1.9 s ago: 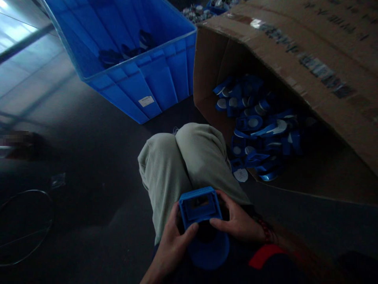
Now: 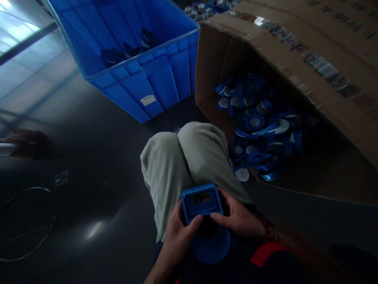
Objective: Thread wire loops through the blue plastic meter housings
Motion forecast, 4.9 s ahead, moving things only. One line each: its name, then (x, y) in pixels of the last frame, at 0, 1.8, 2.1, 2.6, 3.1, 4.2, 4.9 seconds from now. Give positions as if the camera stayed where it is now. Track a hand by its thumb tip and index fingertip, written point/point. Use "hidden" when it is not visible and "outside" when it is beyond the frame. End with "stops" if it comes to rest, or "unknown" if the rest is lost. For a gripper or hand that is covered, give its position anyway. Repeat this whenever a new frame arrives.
blue plastic meter housing: hidden (244, 125) (242, 121) (221, 131) (181, 186) (184, 188) (185, 186)
thin white wire loop: hidden hidden (175, 131) (162, 105) (132, 134) (185, 199) (174, 176)
left hand: (201, 212)/(195, 196) (172, 126)/(171, 128) (176, 127)/(174, 128) (157, 92)/(155, 98) (134, 115)/(137, 117) unknown
right hand: (212, 217)/(208, 188) (245, 114)/(244, 118) (246, 116)/(248, 120) (229, 101)/(222, 114) (181, 170)/(185, 163) (193, 179)/(192, 181) (182, 157)/(185, 154)

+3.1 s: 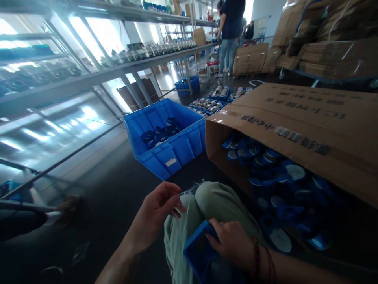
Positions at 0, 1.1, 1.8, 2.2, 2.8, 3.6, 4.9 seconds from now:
blue plastic meter housing: (210, 256) (214, 256) (214, 255) (220, 262) outside outside outside
thin white wire loop: (179, 207) (217, 271) (202, 243) (213, 249) (228, 267) (233, 278) (237, 279)
right hand: (208, 234)/(209, 226) (220, 244)/(221, 247) (207, 219)/(208, 215) (221, 229)/(218, 228) (232, 242)/(232, 244) (234, 247)/(233, 253) (232, 253)/(226, 254)

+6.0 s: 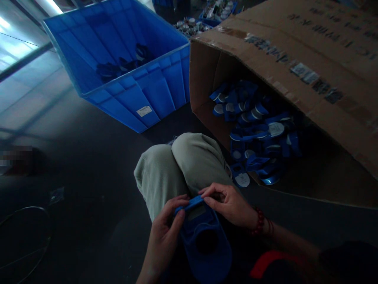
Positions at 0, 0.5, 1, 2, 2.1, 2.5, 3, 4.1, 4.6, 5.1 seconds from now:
blue plastic meter housing: (204, 237) (203, 240) (203, 240) (205, 239) (205, 239) (206, 238) (207, 238) (160, 139) hidden hidden
left hand: (184, 210)/(189, 205) (185, 237)/(177, 207) (197, 233)/(177, 203) (200, 236)/(183, 209) (200, 235)/(183, 208) (199, 237)/(187, 211) (189, 233)/(183, 210) unknown
right hand: (204, 199)/(201, 200) (214, 223)/(204, 198) (210, 234)/(205, 202) (212, 236)/(209, 208) (211, 237)/(208, 206) (207, 231)/(209, 205) (215, 234)/(210, 205) (180, 178)/(178, 143) (213, 121)/(213, 121) (226, 135)/(228, 135)

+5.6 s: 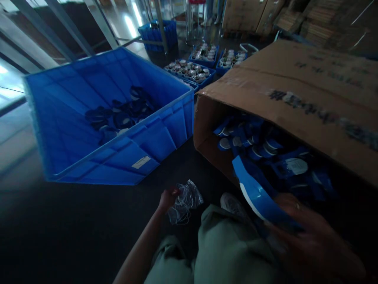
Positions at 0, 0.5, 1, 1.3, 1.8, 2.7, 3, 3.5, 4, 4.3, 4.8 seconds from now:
blue plastic meter housing: (263, 197) outside outside outside outside outside outside outside outside outside hidden
thin white wire loop: (180, 193) (141, 258) hidden hidden hidden outside outside outside outside outside outside
left hand: (181, 190)/(179, 193) (144, 252)/(138, 243) unknown
right hand: (269, 224)/(263, 214) outside unknown

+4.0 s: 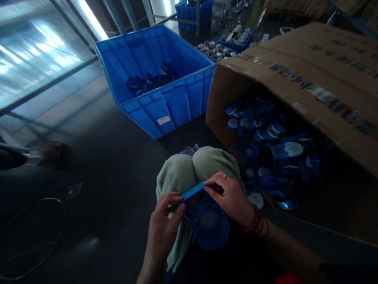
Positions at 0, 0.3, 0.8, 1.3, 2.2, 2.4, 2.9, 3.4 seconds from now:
blue plastic meter housing: (206, 216) (209, 224) (224, 256) (227, 262) (231, 263) (230, 260) (227, 263) (226, 264)
thin white wire loop: (198, 211) (204, 219) (218, 239) (222, 243) (227, 242) (224, 242) (221, 247) (224, 254)
left hand: (185, 205)/(183, 203) (188, 217)/(186, 213) (197, 225)/(199, 224) (199, 230)/(201, 228) (223, 218)/(220, 223) (211, 217)/(215, 219) (199, 229)/(202, 223) (206, 255)/(198, 220)
right hand: (207, 188)/(205, 187) (216, 202)/(214, 200) (223, 217)/(226, 215) (227, 219)/(229, 220) (227, 221)/(224, 218) (229, 219)/(228, 219) (229, 220)/(222, 216) (237, 245)/(228, 211)

